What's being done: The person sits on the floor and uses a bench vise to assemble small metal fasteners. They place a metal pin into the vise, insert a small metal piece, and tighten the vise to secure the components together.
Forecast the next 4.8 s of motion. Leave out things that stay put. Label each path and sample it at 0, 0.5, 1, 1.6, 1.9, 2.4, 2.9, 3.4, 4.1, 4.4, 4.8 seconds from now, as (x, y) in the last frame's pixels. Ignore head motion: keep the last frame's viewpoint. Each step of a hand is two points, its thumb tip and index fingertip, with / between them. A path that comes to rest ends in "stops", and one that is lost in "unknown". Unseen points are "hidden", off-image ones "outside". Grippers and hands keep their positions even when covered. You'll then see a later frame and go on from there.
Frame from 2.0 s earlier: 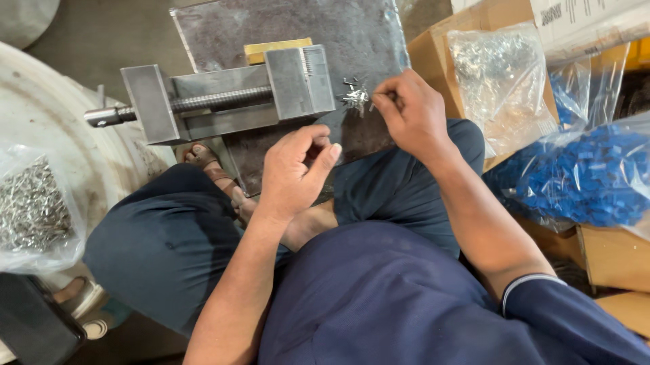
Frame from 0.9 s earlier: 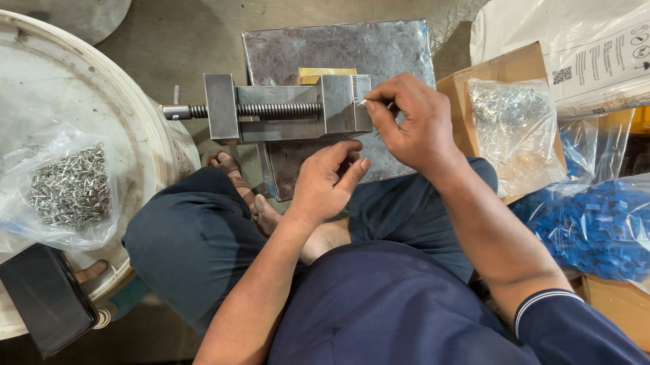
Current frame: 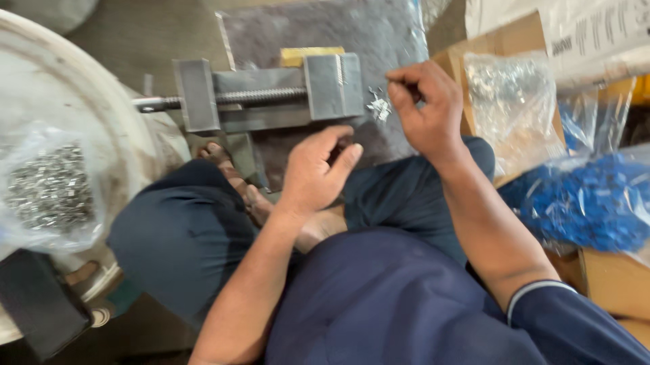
small bent metal pin: hidden hidden (382, 118) (395, 118) (393, 125) (358, 142) (350, 99) (351, 95) (351, 131) (349, 115) (345, 115)
left hand: (357, 150)/(349, 132) (357, 151)/(349, 134) (357, 152)/(351, 135) (357, 152)/(350, 137) (359, 153)/(352, 139) (356, 148)/(354, 144) (356, 148)/(348, 126) (357, 150)/(349, 127) (350, 140)/(354, 138) (355, 143)/(349, 138) (357, 143)/(351, 133)
right hand: (393, 85)/(395, 76) (397, 103)/(400, 94) (388, 124)/(387, 118) (401, 123)/(403, 115) (394, 121)/(399, 118) (363, 142)/(367, 138) (362, 98)/(364, 93) (356, 94)/(360, 92) (359, 123)/(364, 120) (357, 110)/(361, 107) (354, 110)/(359, 107)

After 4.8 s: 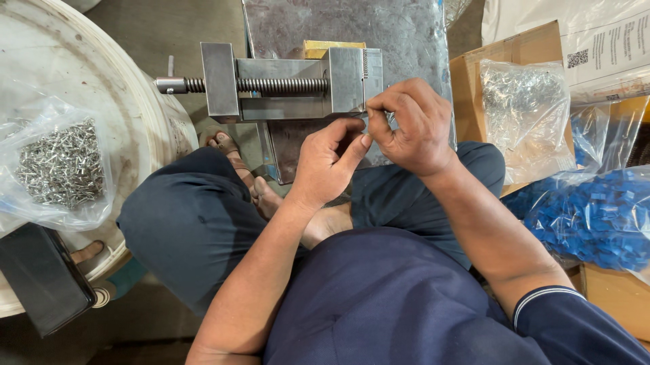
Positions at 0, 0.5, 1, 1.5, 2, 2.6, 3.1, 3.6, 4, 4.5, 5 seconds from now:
small bent metal pin: (364, 108) (362, 109) (363, 102) (365, 108) (367, 93) (364, 99) (366, 104) stops
small bent metal pin: hidden hidden hidden hidden hidden hidden hidden (408, 122) (405, 126) (379, 137) (374, 138)
left hand: (371, 139)/(365, 129) (370, 145)/(367, 133) (372, 147)/(368, 122) (373, 148)/(367, 124) (374, 147)/(367, 123) (374, 147)/(368, 123) (372, 146)/(365, 121) (370, 152)/(362, 135) (369, 153)/(361, 136) (377, 152)/(373, 142) (369, 148)/(366, 144)
right hand: (371, 105)/(377, 102) (370, 108)/(376, 105) (369, 102)/(374, 97) (370, 105)/(376, 101) (375, 91)/(380, 87) (371, 98)/(374, 93) (401, 102)/(402, 94) (411, 128)/(414, 117) (404, 124)/(408, 120) (383, 133)/(389, 130) (380, 140)/(383, 135)

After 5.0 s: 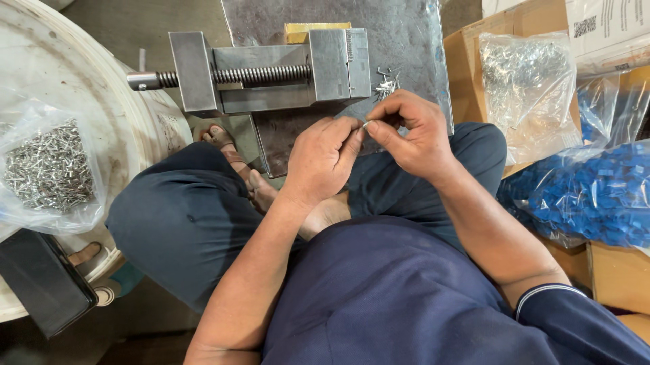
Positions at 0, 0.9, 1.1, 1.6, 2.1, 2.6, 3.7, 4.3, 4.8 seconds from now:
small bent metal pin: (365, 124) (352, 79) stops
small bent metal pin: hidden (360, 120) (361, 118) (358, 121) (351, 73) (351, 75) (350, 80) stops
small bent metal pin: hidden hidden hidden hidden hidden hidden (383, 89) (388, 90) (367, 138)
left hand: (361, 135)/(358, 130) (355, 125)/(356, 127) (355, 123)/(355, 126) (355, 125)/(359, 123) (361, 127)/(355, 112) (363, 129)/(356, 112) (358, 136)/(349, 119) (362, 136)/(354, 117) (375, 145)/(360, 136)
right hand: (372, 125)/(375, 119) (358, 81)/(362, 74) (372, 78)/(370, 65) (363, 124)/(363, 116) (363, 74)/(367, 66) (357, 78)/(359, 68) (380, 99)/(387, 84) (394, 96)/(394, 90) (370, 143)/(368, 132)

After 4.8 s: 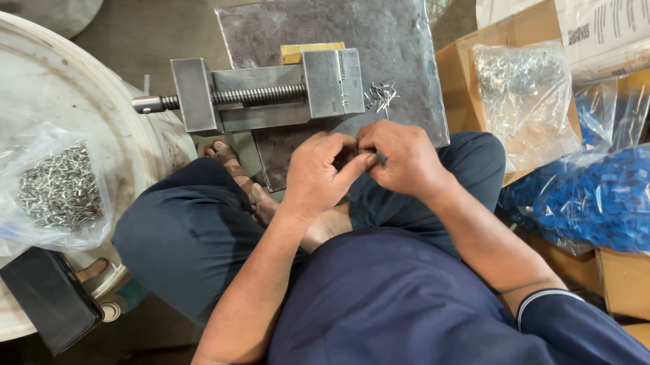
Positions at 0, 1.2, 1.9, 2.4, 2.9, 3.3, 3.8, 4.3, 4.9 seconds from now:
small bent metal pin: (363, 150) (349, 97) (346, 100) (346, 100) (346, 100) (346, 100) (346, 100) (346, 100) hidden
small bent metal pin: hidden hidden hidden (389, 99) (384, 111) (368, 144) (362, 141) (358, 130) (351, 94)
left hand: (371, 157)/(356, 148) (346, 135)/(348, 130) (351, 142)/(346, 132) (349, 149)/(343, 139) (354, 150)/(347, 140) (364, 152)/(359, 141) (360, 147)/(357, 149) (352, 138)/(358, 142) (362, 144)/(356, 133)
right hand: (367, 155)/(365, 144) (361, 96)/(366, 90) (407, 82)/(406, 75) (387, 108)/(393, 91) (387, 116)/(393, 114) (373, 147)/(382, 141) (372, 146)/(371, 138) (364, 128)/(369, 123) (361, 93)/(366, 88)

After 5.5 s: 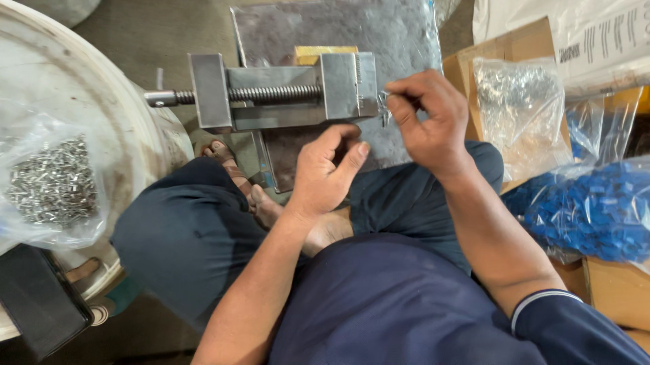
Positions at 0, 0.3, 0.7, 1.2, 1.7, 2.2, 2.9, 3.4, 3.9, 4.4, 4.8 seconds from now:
small bent metal pin: hidden (386, 130) (380, 129) (374, 151) (371, 100) (361, 89) (359, 96) stops
small bent metal pin: hidden hidden hidden hidden hidden hidden hidden (375, 114) (386, 114) (378, 130) (368, 143)
small bent metal pin: hidden hidden hidden hidden hidden hidden hidden hidden (383, 121) (375, 136) (366, 145)
left hand: (366, 145)/(360, 134) (364, 150)/(358, 140) (365, 152)/(357, 140) (369, 155)/(366, 157) (362, 146)/(360, 142) (369, 150)/(361, 139) (364, 154)/(357, 143) (357, 157)/(350, 145) (359, 160)/(352, 147) (372, 161)/(362, 134) (369, 153)/(367, 144)
right hand: (392, 96)/(393, 87) (397, 131)/(398, 123) (383, 137)/(388, 129) (388, 144)/(383, 146) (380, 103)/(384, 96) (365, 90)/(369, 83) (399, 126)/(402, 117) (378, 121)/(382, 115) (394, 120)/(389, 118) (387, 127)/(382, 128) (381, 139)/(374, 141)

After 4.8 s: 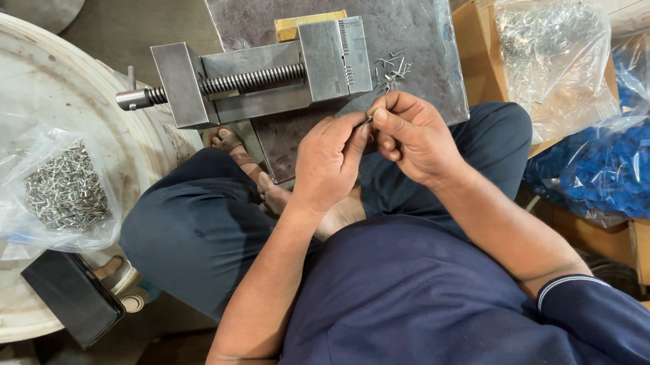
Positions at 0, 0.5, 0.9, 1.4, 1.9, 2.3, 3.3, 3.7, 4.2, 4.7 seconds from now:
small bent metal pin: (369, 118) (376, 123) (366, 60) (348, 62) (350, 61) (350, 61) (350, 61) (350, 61) (350, 61) hidden
small bent metal pin: (367, 121) (371, 128) (364, 117) (363, 112) (362, 123) (362, 128) (364, 124) (366, 91) (360, 81) (357, 72)
left hand: (370, 129)/(368, 119) (375, 133)/(367, 132) (362, 121)/(362, 125) (360, 118)/(365, 120) (359, 127)/(366, 132) (358, 126)/(364, 136) (358, 125)/(361, 139) (348, 116)/(353, 125) (362, 120)/(359, 122) (365, 121)/(358, 122)
right hand: (383, 112)/(377, 115) (385, 127)/(387, 120) (377, 61)/(382, 56) (367, 58)/(367, 53) (370, 128)/(368, 122) (367, 133)/(369, 122) (368, 130)/(370, 117) (377, 92)/(380, 87) (368, 80)/(371, 75) (365, 72)/(370, 65)

